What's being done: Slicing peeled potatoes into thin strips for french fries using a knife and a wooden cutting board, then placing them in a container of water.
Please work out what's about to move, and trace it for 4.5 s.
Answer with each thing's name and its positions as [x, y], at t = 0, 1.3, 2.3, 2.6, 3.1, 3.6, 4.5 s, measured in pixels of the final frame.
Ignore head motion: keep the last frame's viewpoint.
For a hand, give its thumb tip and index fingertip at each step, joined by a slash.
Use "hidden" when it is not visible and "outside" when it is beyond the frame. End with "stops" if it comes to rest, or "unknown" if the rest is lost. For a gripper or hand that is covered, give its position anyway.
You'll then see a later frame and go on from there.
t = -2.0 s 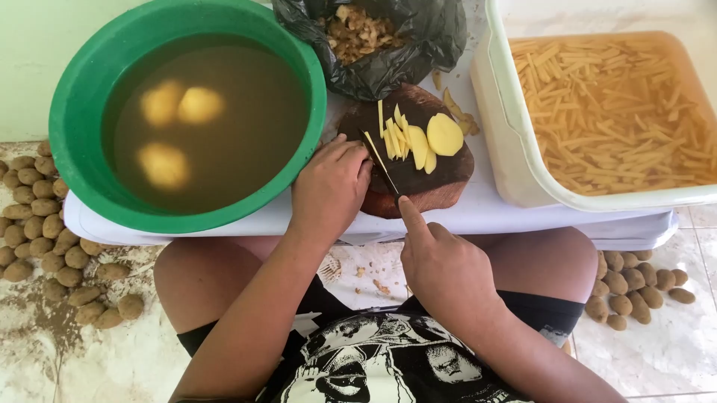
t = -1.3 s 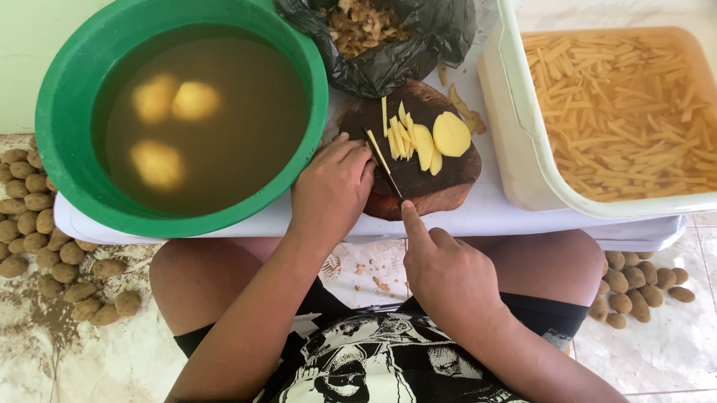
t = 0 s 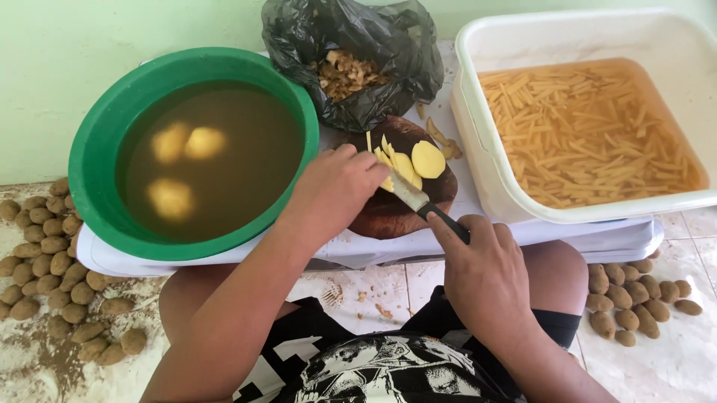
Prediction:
black-handled kitchen knife: [419, 203] [465, 271] [404, 202] [432, 197] [432, 197] [432, 199] [396, 212]
peeled potato slice: hidden [394, 174] [357, 195] [367, 185] [374, 167] [377, 176] [356, 191]
left hand: [367, 179]/[375, 176] [401, 199]/[398, 154] [366, 211]/[352, 176] [371, 202]/[365, 170] [381, 182]/[380, 151] [382, 194]/[377, 162] [368, 208]/[350, 184]
right hand: [455, 250]/[434, 214] [471, 298]/[483, 283] [434, 253]/[424, 215] [452, 250]/[451, 214] [457, 254]/[457, 216] [460, 261]/[459, 225] [424, 260]/[419, 227]

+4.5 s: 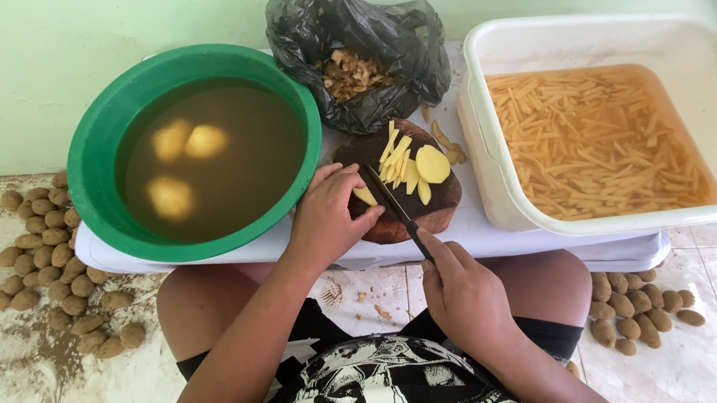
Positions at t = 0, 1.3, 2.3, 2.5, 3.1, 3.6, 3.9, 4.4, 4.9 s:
black-handled kitchen knife: [404, 218] [398, 216] [397, 216] [396, 218] [403, 215] [394, 217] [396, 218] [409, 215] [429, 216]
peeled potato slice: [364, 195] [373, 188] [371, 184] [373, 185] [373, 185] [368, 185] [369, 185] [370, 185] [377, 188]
left hand: [375, 212]/[359, 188] [372, 199]/[370, 184] [371, 197]/[368, 180] [371, 197]/[368, 181] [369, 200]/[365, 187] [367, 200]/[365, 188] [367, 199]/[366, 182] [365, 200]/[366, 186] [388, 207]/[374, 158]
right hand: [431, 268]/[427, 234] [420, 265]/[412, 223] [420, 263]/[412, 222] [423, 271]/[410, 224] [429, 266]/[420, 223] [420, 267]/[411, 226] [424, 274]/[411, 224] [437, 270]/[433, 225] [459, 264]/[448, 227]

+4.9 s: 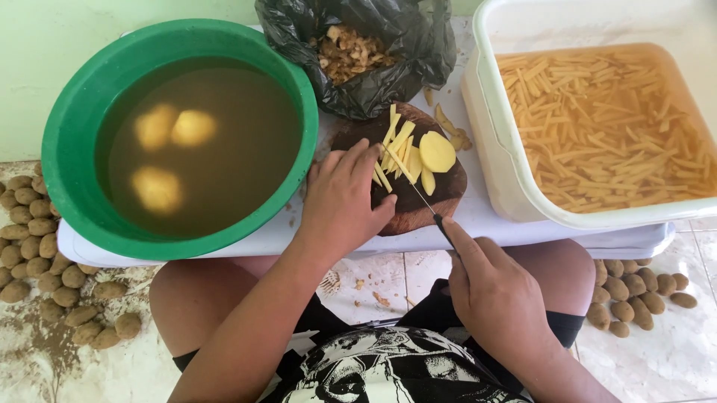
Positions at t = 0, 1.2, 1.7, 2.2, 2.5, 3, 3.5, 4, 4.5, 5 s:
black-handled kitchen knife: [431, 209] [435, 193] [476, 210] [472, 209] [474, 206] [402, 203] [409, 192] [411, 200] [421, 201] [410, 205]
peeled potato slice: [413, 165] [413, 165] [413, 165] [417, 155] [413, 151] [349, 159] [361, 178] [374, 159] [379, 162] [368, 174]
left hand: [387, 199]/[374, 147] [401, 164]/[402, 167] [389, 140]/[402, 127] [409, 167]/[406, 174] [402, 152]/[400, 152] [323, 165]/[330, 167] [338, 187]/[342, 188] [357, 163]/[361, 145] [359, 171]/[365, 168] [357, 187]/[358, 182]
right hand: [461, 260]/[451, 221] [468, 253]/[454, 209] [492, 270]/[501, 236] [488, 269]/[498, 234] [490, 268]/[499, 231] [425, 251]/[422, 212] [423, 233]/[425, 192] [434, 248]/[434, 212] [444, 250]/[444, 212] [431, 253]/[431, 213]

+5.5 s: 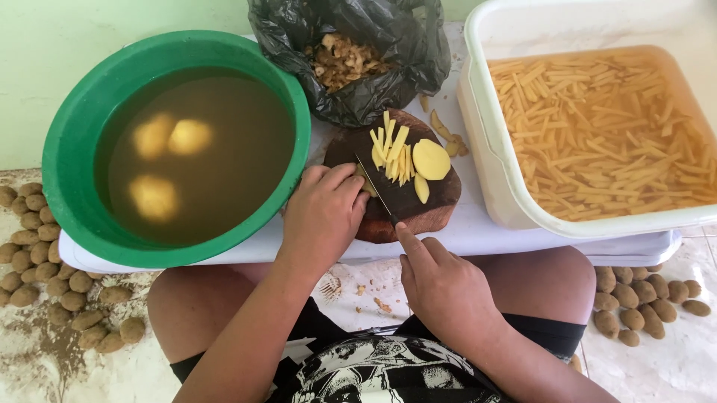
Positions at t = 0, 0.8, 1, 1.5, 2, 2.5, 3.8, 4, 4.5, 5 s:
right hand: [407, 259]/[405, 224] [409, 262]/[407, 226] [410, 263]/[406, 228] [410, 263]/[405, 229] [412, 263]/[406, 227] [411, 264]/[405, 229] [423, 266]/[422, 227] [419, 262]/[418, 226] [413, 265]/[411, 228] [424, 261]/[430, 218]

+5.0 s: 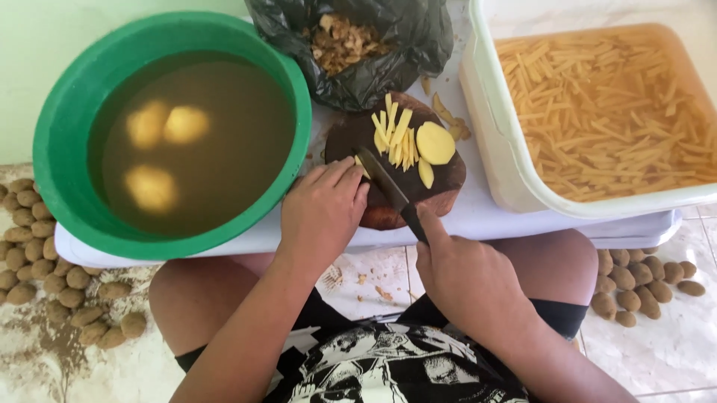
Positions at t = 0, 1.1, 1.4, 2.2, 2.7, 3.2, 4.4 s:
black-handled kitchen knife: [402, 205] [428, 189] [428, 191] [464, 186] [475, 184] [468, 185] [402, 201]
small narrow potato slice: [426, 174] [426, 174] [426, 174] [426, 174] hidden hidden [366, 170]
left hand: [359, 187]/[357, 166] [379, 165]/[390, 135] [378, 176]/[391, 162] [387, 134]/[402, 114] [420, 183]/[422, 183] [427, 186]/[432, 173] [355, 175]/[357, 162]
right hand: [426, 250]/[433, 207] [466, 242]/[454, 200] [464, 246]/[455, 203] [484, 246]/[493, 208] [492, 244]/[502, 209] [487, 247]/[497, 212] [428, 251]/[428, 215]

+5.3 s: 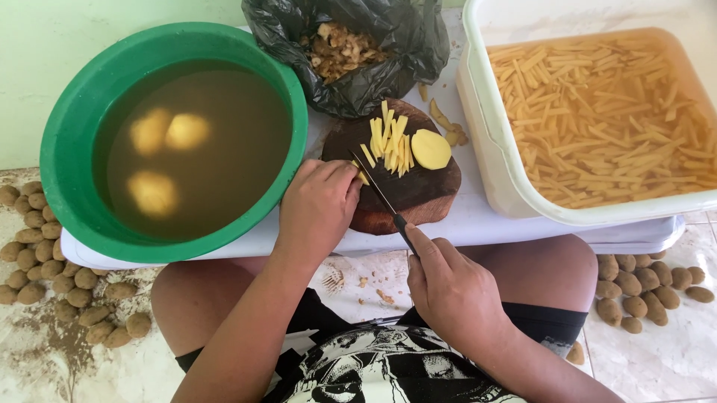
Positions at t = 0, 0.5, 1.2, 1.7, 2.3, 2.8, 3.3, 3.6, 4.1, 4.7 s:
black-handled kitchen knife: [391, 208] [391, 209] [390, 211] [398, 211] [413, 202] [428, 202] [424, 205] [401, 205] [395, 204] [394, 204]
small narrow potato slice: [361, 175] [361, 176] [359, 179] [359, 175] [357, 175] [353, 170] [349, 166] [362, 166] [359, 168] [358, 170]
left hand: [353, 183]/[357, 172] [352, 184]/[355, 171] [351, 184]/[355, 174] [353, 181]/[357, 162] [351, 176]/[352, 156] [347, 183]/[350, 180] [354, 181]/[359, 164] stops
right hand: [419, 257]/[417, 227] [420, 258]/[416, 227] [421, 257]/[413, 225] [428, 259]/[427, 222] [449, 260]/[435, 222] [458, 265]/[457, 228] [452, 266]/[453, 229] [430, 257]/[424, 218] [426, 250]/[417, 217] [429, 250]/[418, 219]

